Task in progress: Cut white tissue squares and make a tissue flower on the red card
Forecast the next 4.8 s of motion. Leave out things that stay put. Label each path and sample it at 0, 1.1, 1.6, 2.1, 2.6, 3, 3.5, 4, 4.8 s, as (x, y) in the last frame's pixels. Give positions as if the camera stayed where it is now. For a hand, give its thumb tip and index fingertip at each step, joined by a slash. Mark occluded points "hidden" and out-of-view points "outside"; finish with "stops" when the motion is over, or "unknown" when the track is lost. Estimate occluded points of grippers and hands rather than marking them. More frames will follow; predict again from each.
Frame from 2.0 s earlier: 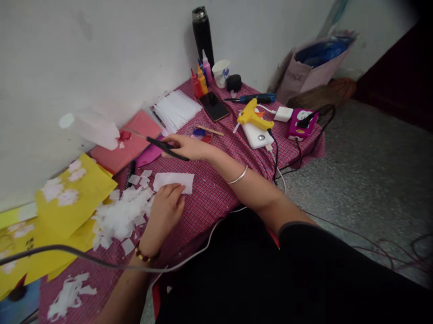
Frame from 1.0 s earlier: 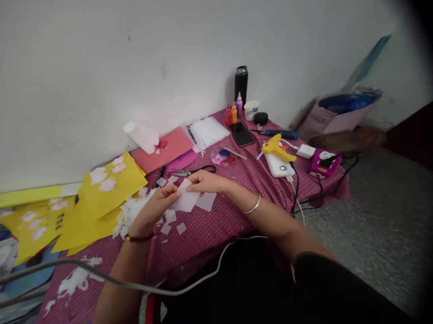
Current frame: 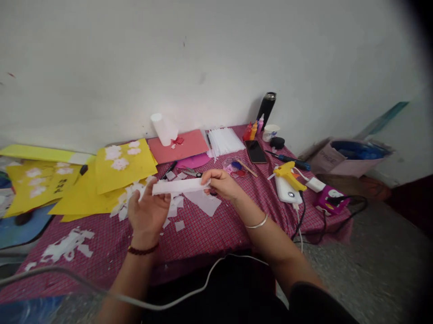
black-handled scissors: (198, 176) (202, 177) (191, 181) (177, 200) (181, 197) stops
white tissue strip: (180, 186) (131, 178) (132, 179) (132, 180) (141, 176) (141, 179) (150, 180) (156, 183) (156, 187)
left hand: (143, 187)/(157, 186) (142, 177)/(132, 176) (138, 178)/(130, 181) (136, 179)/(130, 180) (145, 182)/(140, 174) (148, 184)/(147, 173) (154, 187)/(154, 177) (161, 189)/(162, 184) (153, 182)/(155, 186)
right hand: (204, 183)/(203, 184) (209, 186)/(207, 175) (183, 201)/(178, 187) (178, 209)/(174, 209) (182, 203)/(175, 205) (182, 200)/(173, 207) (184, 198)/(170, 209) (185, 196)/(176, 206) (183, 200)/(175, 208)

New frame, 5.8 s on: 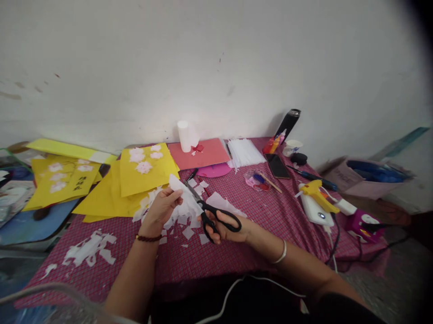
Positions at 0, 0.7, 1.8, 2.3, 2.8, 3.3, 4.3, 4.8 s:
black-handled scissors: (205, 207) (207, 200) (211, 209) (211, 206) (208, 205) (212, 199) (202, 199) (202, 193)
white tissue strip: (185, 193) (193, 200) (186, 192) (182, 197) (176, 199) (172, 197) (177, 194) (177, 189)
left hand: (184, 191)/(179, 195) (194, 199)/(193, 195) (185, 196)/(182, 197) (183, 194)/(182, 192) (178, 192)/(176, 187) (170, 189)/(166, 188) (176, 191)/(174, 190) (171, 185)/(176, 186)
right hand: (219, 213)/(203, 222) (218, 208)/(207, 215) (212, 224)/(208, 216) (211, 219)/(209, 212) (215, 223)/(209, 209) (222, 213)/(213, 198) (208, 211)/(204, 202) (209, 204)/(208, 201)

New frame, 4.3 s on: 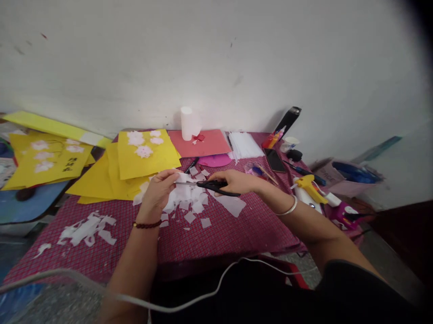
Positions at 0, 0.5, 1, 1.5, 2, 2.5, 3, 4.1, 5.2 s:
black-handled scissors: (206, 184) (208, 179) (213, 177) (205, 184) (204, 183) (237, 167) (236, 169) (232, 185) (206, 189)
white tissue strip: (229, 202) (229, 202) (229, 202) (229, 202) (229, 202) (229, 202) (232, 196) (209, 176) (172, 167)
left hand: (182, 174)/(179, 175) (177, 169)/(181, 171) (185, 178)/(179, 180) (184, 174)/(178, 176) (181, 174)/(176, 173) (182, 174)/(179, 172) (220, 186)/(217, 178) (203, 174)/(197, 166) (182, 171)/(177, 168)
right hand: (213, 196)/(208, 188) (216, 188)/(213, 187) (218, 184)/(217, 186) (214, 193)/(209, 194) (219, 190)/(209, 197) (242, 177)/(235, 178) (238, 180)/(235, 174) (238, 198)/(221, 182) (211, 200)/(201, 191)

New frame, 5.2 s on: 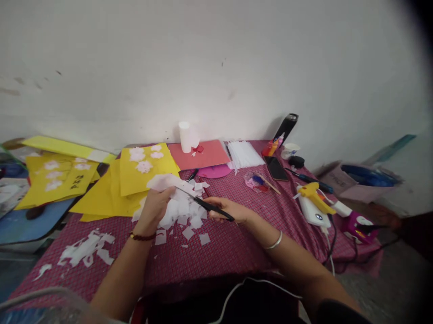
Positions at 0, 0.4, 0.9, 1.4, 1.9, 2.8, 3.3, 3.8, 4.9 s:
white tissue strip: (167, 184) (168, 185) (167, 182) (176, 184) (176, 185) (172, 185) (181, 188) (177, 186) (183, 188)
left hand: (178, 187)/(174, 183) (178, 186)/(174, 183) (176, 187)/(171, 181) (188, 195)/(184, 186) (187, 195)/(183, 186) (177, 188)/(170, 178) (185, 193)/(180, 182) (178, 190)/(172, 178) (190, 194)/(184, 183)
right hand: (207, 216)/(199, 205) (206, 218)/(199, 207) (207, 216)/(201, 207) (208, 214)/(202, 209) (208, 215)/(201, 210) (211, 217)/(205, 213) (208, 216)/(203, 212) (210, 217)/(207, 215) (201, 217)/(199, 210)

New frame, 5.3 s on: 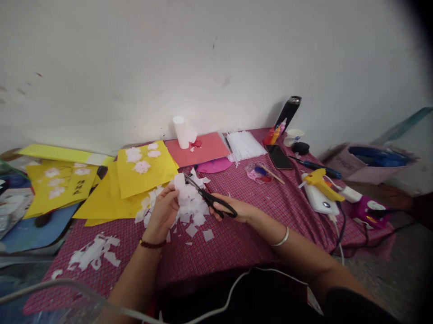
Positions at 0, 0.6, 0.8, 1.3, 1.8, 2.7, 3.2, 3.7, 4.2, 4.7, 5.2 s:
black-handled scissors: (207, 196) (208, 201) (207, 203) (207, 200) (207, 205) (210, 199) (209, 204) (210, 202) (207, 204) (205, 206) (226, 182)
left hand: (182, 191)/(177, 189) (183, 192)/(179, 195) (183, 191)/(178, 194) (177, 198)/(174, 203) (185, 199)/(181, 204) (177, 191)/(174, 196) (187, 198)/(186, 200) (176, 194)/(172, 196) (181, 192)/(177, 189) (178, 192)/(176, 183) (193, 179)/(188, 188)
right hand: (212, 206)/(208, 204) (214, 213)/(207, 209) (212, 213)/(206, 209) (212, 211)/(211, 209) (212, 216)/(205, 211) (214, 218)/(208, 202) (211, 219)/(206, 209) (211, 215)/(207, 207) (211, 216)/(204, 211) (212, 218)/(206, 215) (240, 192)/(225, 193)

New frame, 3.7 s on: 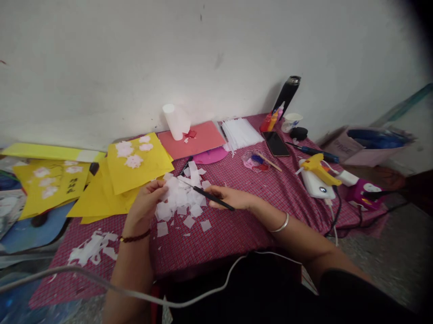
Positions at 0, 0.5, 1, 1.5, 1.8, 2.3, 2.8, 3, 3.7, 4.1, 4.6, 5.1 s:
black-handled scissors: (205, 193) (202, 196) (200, 198) (220, 173) (226, 167) (207, 194) (195, 194) (192, 195) (193, 199) (191, 199) (194, 193) (192, 200)
narrow white tissue offcut: (194, 171) (194, 171) (194, 171) (194, 171) (191, 166) (164, 172) (164, 188) (163, 189) (161, 185) (166, 187) (162, 189) (159, 186)
left hand: (170, 188)/(165, 190) (174, 186)/(170, 182) (172, 186)/(169, 177) (187, 172)/(183, 181) (197, 169)/(192, 173) (163, 184)/(161, 180) (163, 198)/(168, 188) (162, 198)/(167, 191) (161, 188)/(157, 192) (168, 190)/(164, 195) (163, 194)/(159, 197) (162, 189)/(160, 186)
right hand: (206, 207)/(202, 199) (206, 208)/(200, 203) (207, 210)/(202, 207) (235, 183)/(220, 184) (234, 175)/(228, 178) (217, 205)/(202, 200) (203, 205)/(197, 203) (199, 204)/(193, 202) (200, 210)/(195, 209) (194, 212)/(190, 208) (198, 202)/(196, 201) (199, 208)/(196, 209)

